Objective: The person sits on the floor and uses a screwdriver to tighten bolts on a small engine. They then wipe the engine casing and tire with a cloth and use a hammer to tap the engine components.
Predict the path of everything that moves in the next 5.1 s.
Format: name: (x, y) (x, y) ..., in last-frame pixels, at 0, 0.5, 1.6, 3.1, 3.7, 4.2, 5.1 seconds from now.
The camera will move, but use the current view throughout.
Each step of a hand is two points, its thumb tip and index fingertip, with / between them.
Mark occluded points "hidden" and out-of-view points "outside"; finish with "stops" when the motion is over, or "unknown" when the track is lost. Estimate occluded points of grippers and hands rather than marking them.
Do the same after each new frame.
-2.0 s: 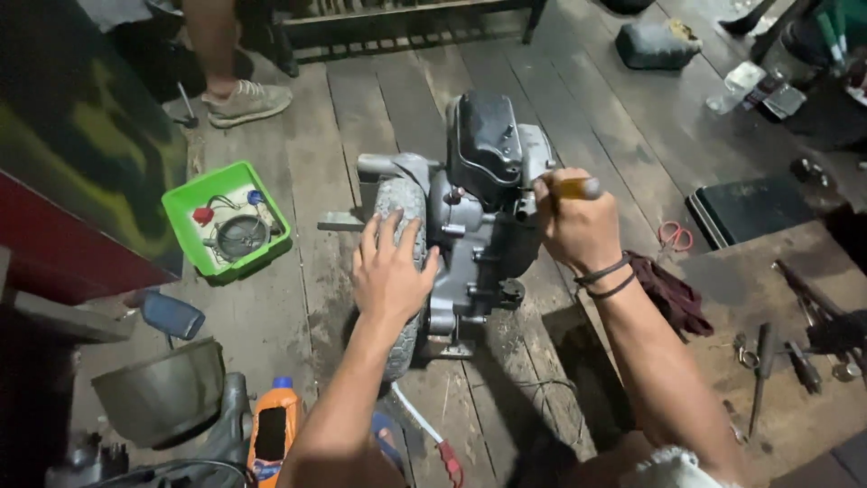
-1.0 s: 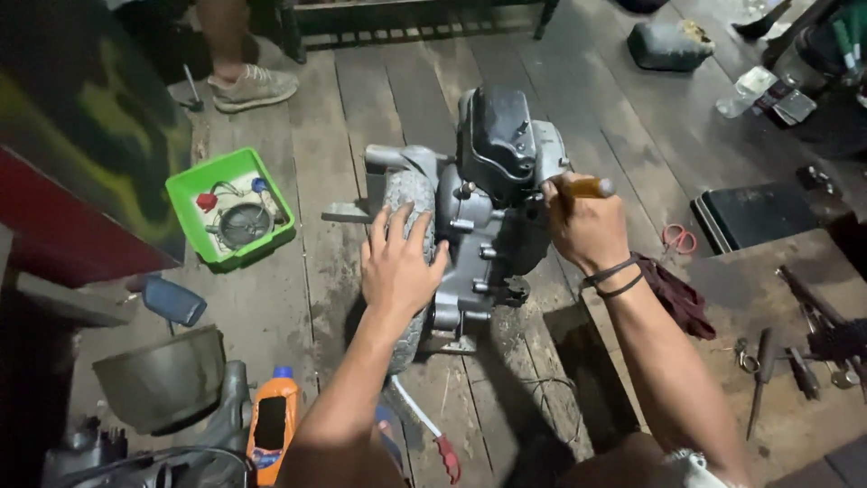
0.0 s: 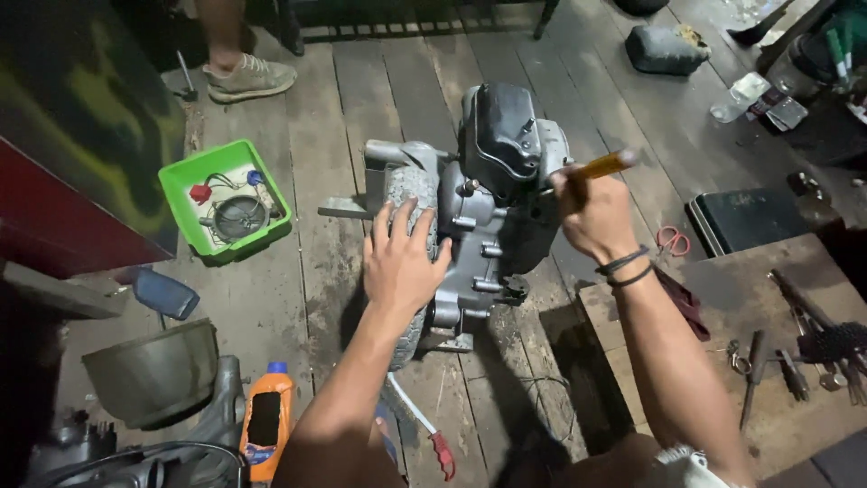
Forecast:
long screwdriver with amber handle: (570, 179) (561, 167) (568, 167) (547, 183) (561, 161) (566, 186) (573, 182)
right hand: (558, 173)/(558, 181) (551, 171)/(561, 195) (550, 171)/(557, 184) (539, 181)/(546, 194) (554, 160)/(565, 184) (553, 182)/(559, 199) (553, 182)/(557, 194)

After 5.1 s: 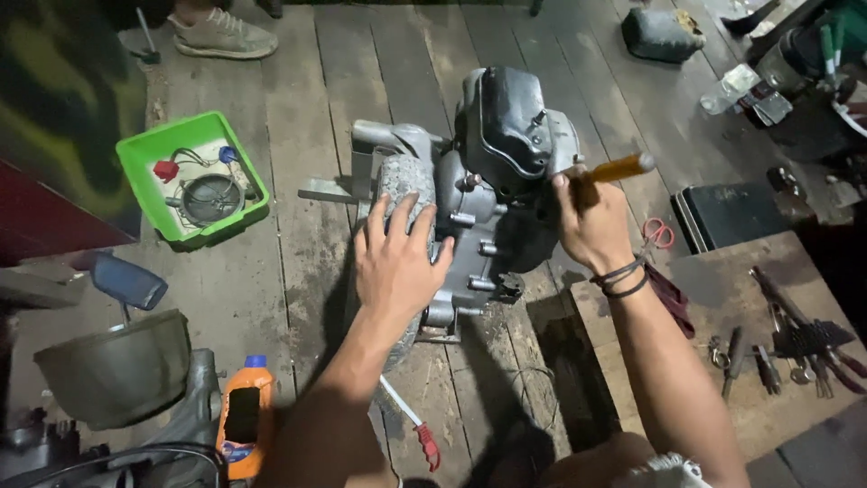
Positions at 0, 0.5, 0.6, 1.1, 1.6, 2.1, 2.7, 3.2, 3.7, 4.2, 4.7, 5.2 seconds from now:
long screwdriver with amber handle: (581, 179) (578, 179) (581, 178) (565, 180) (574, 171) (557, 158) (569, 155) (586, 174) (557, 176) (610, 176) (666, 330) (506, 360)
right hand: (560, 179)/(563, 191) (559, 179)/(561, 189) (562, 177)/(564, 186) (552, 179)/(556, 187) (559, 171)/(562, 186) (548, 169)/(553, 178) (563, 171)/(563, 176) (564, 175)/(569, 191) (547, 178)/(552, 187) (589, 166)/(585, 211) (653, 319)/(649, 304) (500, 359)/(499, 372)

